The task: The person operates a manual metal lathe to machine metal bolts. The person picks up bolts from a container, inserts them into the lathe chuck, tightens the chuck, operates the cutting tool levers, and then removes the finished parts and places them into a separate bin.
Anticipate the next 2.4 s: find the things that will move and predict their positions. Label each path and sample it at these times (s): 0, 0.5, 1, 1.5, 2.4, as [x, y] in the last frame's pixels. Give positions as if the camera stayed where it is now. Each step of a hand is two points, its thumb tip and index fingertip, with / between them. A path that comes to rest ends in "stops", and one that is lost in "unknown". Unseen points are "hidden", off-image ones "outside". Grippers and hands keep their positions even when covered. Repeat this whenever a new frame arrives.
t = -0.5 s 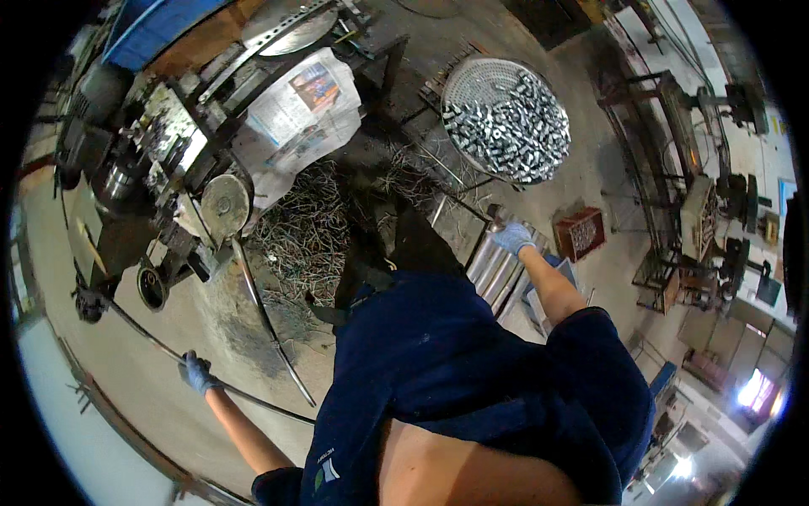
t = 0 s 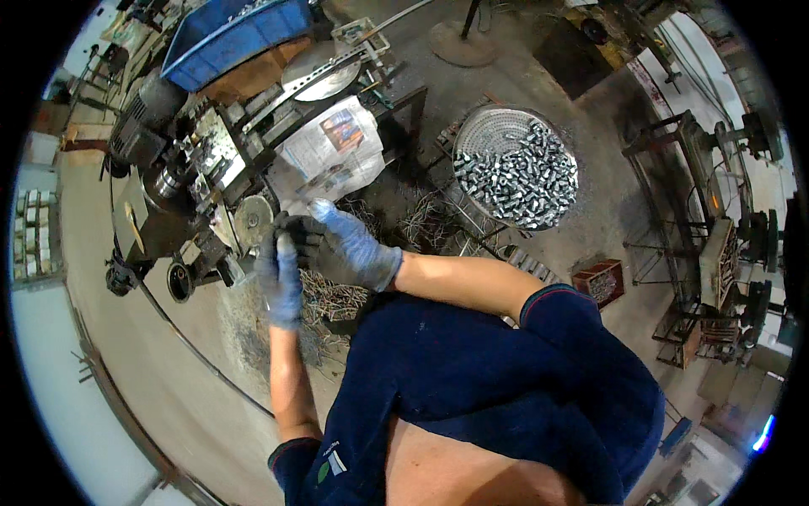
blue and grey work glove: [348, 248] [336, 237] [312, 190] [442, 172] [410, 148]
blue and grey work glove: [281, 278] [245, 240] [305, 242] [402, 229] [425, 213]
left hand: [277, 241]/[279, 224] [236, 198]/[243, 197] [327, 196]/[332, 184] [441, 208]/[445, 187] [418, 180]/[408, 163]
right hand: [321, 200]/[289, 221] [352, 213]/[309, 212] [392, 204]/[367, 182] [451, 146]/[447, 147] [414, 142]/[408, 143]

